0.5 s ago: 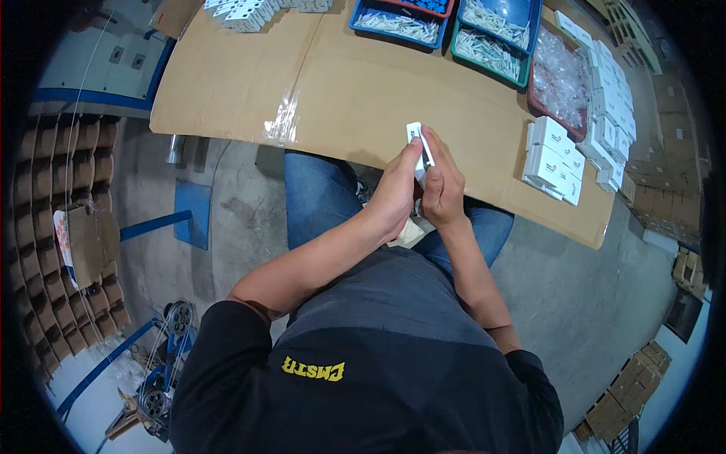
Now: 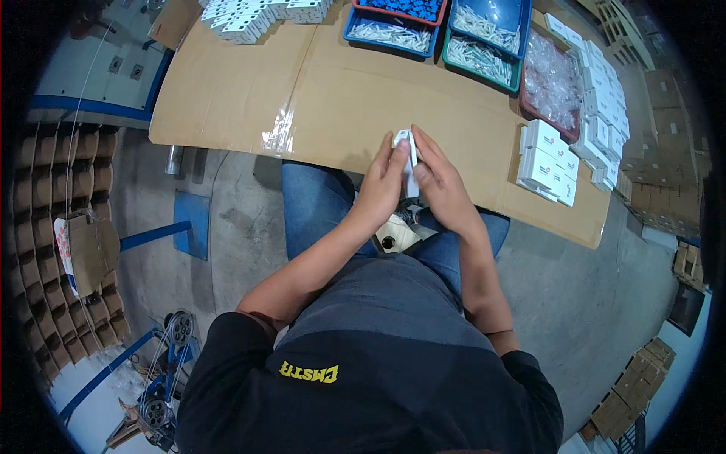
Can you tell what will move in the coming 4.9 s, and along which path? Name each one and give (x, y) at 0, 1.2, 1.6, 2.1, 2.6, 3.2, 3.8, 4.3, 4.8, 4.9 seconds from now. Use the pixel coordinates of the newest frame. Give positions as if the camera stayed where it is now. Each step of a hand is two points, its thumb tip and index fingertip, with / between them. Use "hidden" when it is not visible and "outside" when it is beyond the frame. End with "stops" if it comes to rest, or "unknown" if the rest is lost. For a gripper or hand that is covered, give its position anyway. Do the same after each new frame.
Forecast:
white plastic socket box with cover: (406, 160) (410, 164) (407, 156) (397, 150) (396, 152) (395, 154) (396, 149) (420, 139) (432, 137) (424, 156)
left hand: (398, 140)/(417, 144) (397, 139)/(423, 149) (397, 136)/(414, 143) (385, 132)/(408, 142) (381, 135)/(406, 144) (374, 130)/(414, 144) (388, 128)/(429, 144) (428, 176)/(408, 109) (416, 149)/(418, 121) (412, 133)/(436, 145)
right hand: (419, 163)/(417, 131) (414, 192)/(417, 133) (426, 170)/(424, 128) (406, 175)/(408, 140) (406, 171)/(407, 143) (453, 143)/(430, 135) (463, 142)/(443, 130) (431, 159)/(428, 127) (426, 164)/(439, 119) (409, 181)/(429, 126)

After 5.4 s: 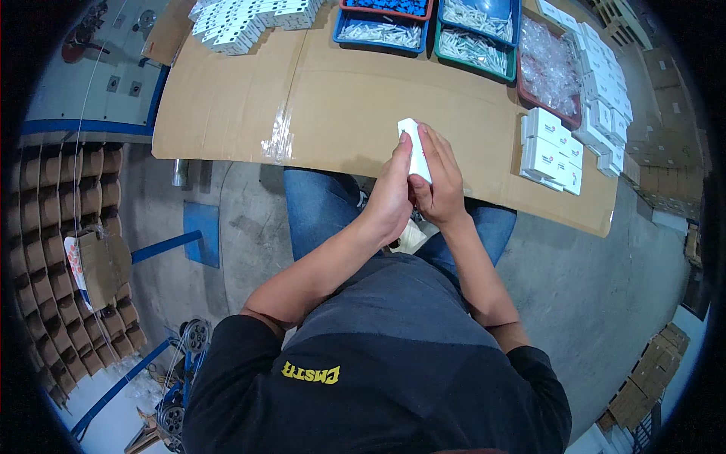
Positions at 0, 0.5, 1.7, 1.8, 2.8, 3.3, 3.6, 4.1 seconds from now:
white plastic socket box with cover: (415, 151) (413, 150) (408, 149) (408, 149) (410, 151) (399, 152) (393, 147) (379, 145)
left hand: (402, 136)/(425, 137) (399, 135)/(422, 137) (390, 129)/(420, 135) (391, 130)/(420, 134) (397, 133)/(422, 139) (374, 127)/(404, 137) (366, 124)/(403, 132) (356, 129)/(390, 132)
right hand: (405, 176)/(423, 127) (416, 168)/(418, 128) (393, 185)/(413, 118) (393, 185)/(414, 118) (415, 174)/(417, 123) (413, 172)/(416, 128) (399, 177)/(402, 139) (387, 164)/(392, 139)

